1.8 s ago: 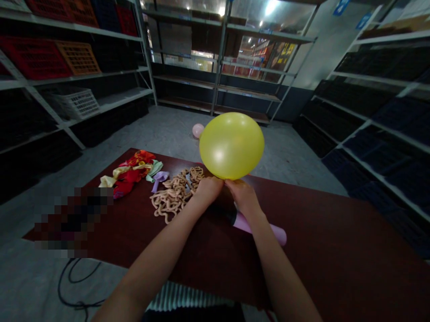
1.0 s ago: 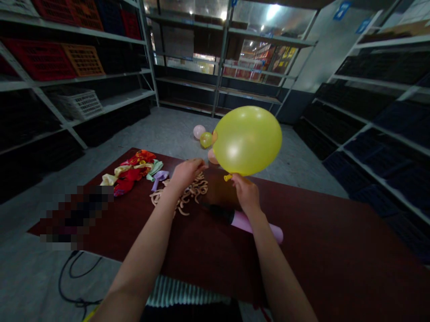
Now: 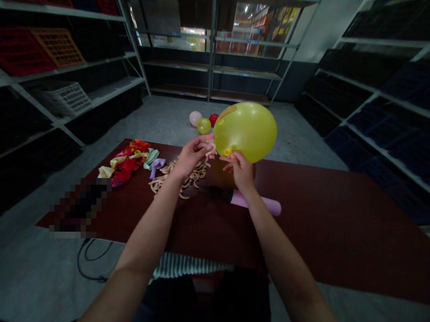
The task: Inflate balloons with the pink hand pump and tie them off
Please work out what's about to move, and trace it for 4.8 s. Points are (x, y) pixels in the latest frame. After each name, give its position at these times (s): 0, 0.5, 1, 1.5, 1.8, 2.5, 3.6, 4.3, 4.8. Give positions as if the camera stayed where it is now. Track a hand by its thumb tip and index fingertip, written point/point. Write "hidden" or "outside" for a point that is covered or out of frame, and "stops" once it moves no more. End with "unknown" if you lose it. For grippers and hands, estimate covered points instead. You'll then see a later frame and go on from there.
yellow balloon: (245, 132) (240, 126) (229, 132) (225, 131) (227, 132) (240, 129) (230, 130) (227, 131) (230, 127)
short beige string: (211, 150) (222, 158) hidden hidden hidden (227, 156) (235, 157) (233, 158) (232, 158)
left hand: (213, 147)/(213, 142) (225, 157)/(222, 155) (227, 162)/(233, 156) (221, 161)/(230, 155) (222, 167)/(236, 158) (222, 147)/(222, 147) (230, 156)/(233, 157) (230, 163)/(234, 155) (228, 159)/(227, 158)
right hand: (230, 154)/(225, 158) (221, 164)/(216, 165) (224, 159)/(220, 159) (225, 158)/(216, 158) (232, 150)/(222, 160) (230, 156)/(226, 164) (242, 148)/(243, 161) (235, 157)/(233, 167) (238, 154)/(235, 166)

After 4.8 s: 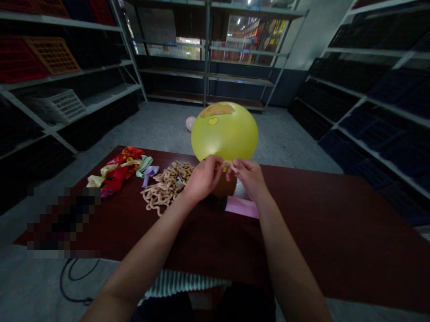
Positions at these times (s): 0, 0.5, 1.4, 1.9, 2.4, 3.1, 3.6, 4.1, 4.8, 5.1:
yellow balloon: (224, 133) (234, 142) (240, 143) (237, 143) (240, 142) (236, 142) (234, 144) (234, 141) (224, 136) (227, 138)
short beige string: (226, 165) (220, 157) (217, 154) (219, 154) (227, 163) (221, 155) (216, 153) (226, 160) stops
left hand: (223, 165)/(222, 165) (219, 155)/(216, 158) (223, 157)/(217, 158) (222, 158)/(220, 158) unknown
right hand: (233, 160)/(230, 172) (222, 176)/(224, 175) (217, 166)/(219, 167) (215, 169)/(215, 165) (226, 162)/(222, 163) (216, 168)/(216, 169) (214, 168)/(211, 170) (227, 159)/(225, 163) (233, 162)/(228, 163) (229, 163)/(225, 165)

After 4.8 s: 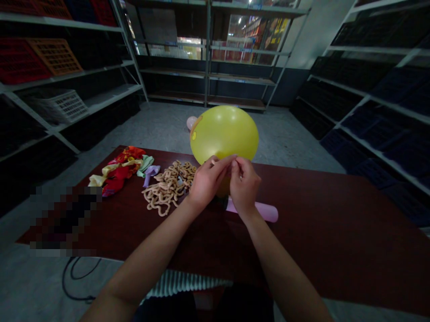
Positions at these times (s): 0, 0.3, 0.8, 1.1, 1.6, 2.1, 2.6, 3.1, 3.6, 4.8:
yellow balloon: (224, 135) (226, 137) (226, 137) (231, 129) (227, 135) (226, 136) (221, 129) (238, 133) (237, 129) (224, 134)
short beige string: (226, 158) (225, 158) (225, 160) (225, 161) (222, 162) (219, 162) (216, 162) (207, 162) (217, 161) (212, 162)
left hand: (227, 167)/(235, 157) (225, 162)/(228, 153) (227, 163)/(227, 161) (224, 160)/(223, 162) (228, 167)/(227, 162) (227, 166)/(230, 160) (216, 157)/(214, 160) (196, 145)/(200, 155) (214, 151)/(214, 154) (212, 150)/(206, 150)
right hand: (234, 162)/(229, 163) (229, 163)/(226, 164) (233, 162)/(228, 162) (230, 164)/(225, 162) (231, 159)/(230, 160) (228, 160)/(227, 163) (216, 166)/(215, 166) (212, 171)/(211, 172) (219, 165)/(218, 166) (218, 168)/(217, 169)

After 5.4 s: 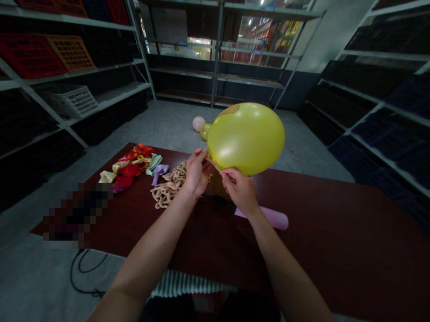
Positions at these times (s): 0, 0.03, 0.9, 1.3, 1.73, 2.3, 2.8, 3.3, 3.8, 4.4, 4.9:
yellow balloon: (246, 139) (247, 138) (267, 84) (239, 154) stops
pink hand pump: (261, 216) (261, 216) (261, 216) (261, 216) (234, 220) (202, 235) (231, 229) (231, 229) (228, 230) (231, 225) (232, 225)
purple balloon: (159, 172) (159, 172) (159, 172) (159, 172) (159, 172) (142, 172) (178, 155) (180, 163) (183, 163) (190, 166) (194, 166)
short beige string: (215, 166) (215, 166) (263, 103) hidden hidden hidden hidden hidden hidden hidden hidden
left hand: (209, 150)/(202, 152) (210, 150)/(202, 151) (254, 137)/(259, 125) (185, 155)/(188, 148) (157, 178)/(152, 178) (137, 171)/(141, 172) (179, 154)/(182, 146) (187, 159)/(190, 150) (194, 159)/(196, 152) (203, 163)/(207, 158) (207, 166)/(212, 162)
right hand: (222, 173)/(220, 176) (222, 173)/(220, 176) (245, 168)/(242, 158) (243, 181)/(239, 177) (231, 210)/(234, 199) (206, 208)/(209, 206) (235, 195)/(219, 202) (231, 199)/(216, 208) (228, 200)/(215, 209) (230, 198)/(215, 206) (231, 197)/(216, 206)

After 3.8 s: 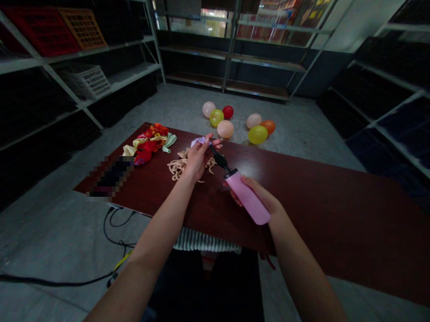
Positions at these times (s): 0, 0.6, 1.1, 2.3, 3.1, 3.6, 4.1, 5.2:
pink hand pump: (243, 192) (245, 189) (245, 190) (247, 194) (243, 168) (237, 167) (245, 161) (230, 167)
purple balloon: (198, 141) (205, 144) (209, 144) (204, 144) (187, 113) (135, 72) (142, 83) (157, 123)
left hand: (209, 138)/(211, 132) (218, 141)/(222, 138) (221, 144)/(225, 142) (214, 132)/(227, 142) (208, 97)/(206, 120) (172, 77)/(173, 101) (161, 75)/(177, 103) (177, 113)/(186, 134)
right hand: (240, 176)/(226, 185) (242, 174)/(227, 182) (242, 174)/(227, 182) (240, 187)/(226, 184) (230, 182)/(232, 160) (230, 179)/(233, 160) (235, 176)/(238, 159) (232, 176)/(234, 163)

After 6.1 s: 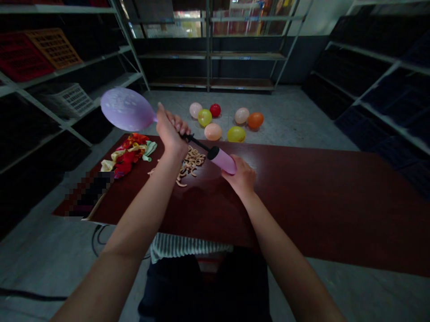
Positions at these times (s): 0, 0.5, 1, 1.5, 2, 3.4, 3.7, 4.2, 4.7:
pink hand pump: (219, 158) (212, 161) (205, 167) (217, 160) (222, 160) (219, 157) (223, 156) (208, 165) (203, 168)
purple balloon: (127, 109) (147, 129) (99, 130) (79, 98) (156, 126) (108, 83) (166, 105) (128, 131) (37, 108)
left hand: (159, 100)/(170, 123) (175, 121)/(185, 138) (128, 117)/(141, 133) (117, 87)/(143, 112) (188, 119)/(199, 138) (139, 86)/(162, 108) (187, 110)/(200, 129) (151, 125)/(167, 141) (92, 105)/(113, 126)
right hand: (225, 169)/(228, 156) (218, 171)/(222, 158) (215, 175)/(217, 164) (223, 170)/(227, 159) (224, 169)/(229, 158) (221, 168)/(227, 157) (223, 166)/(231, 157) (213, 174)/(219, 162) (211, 177)/(217, 163)

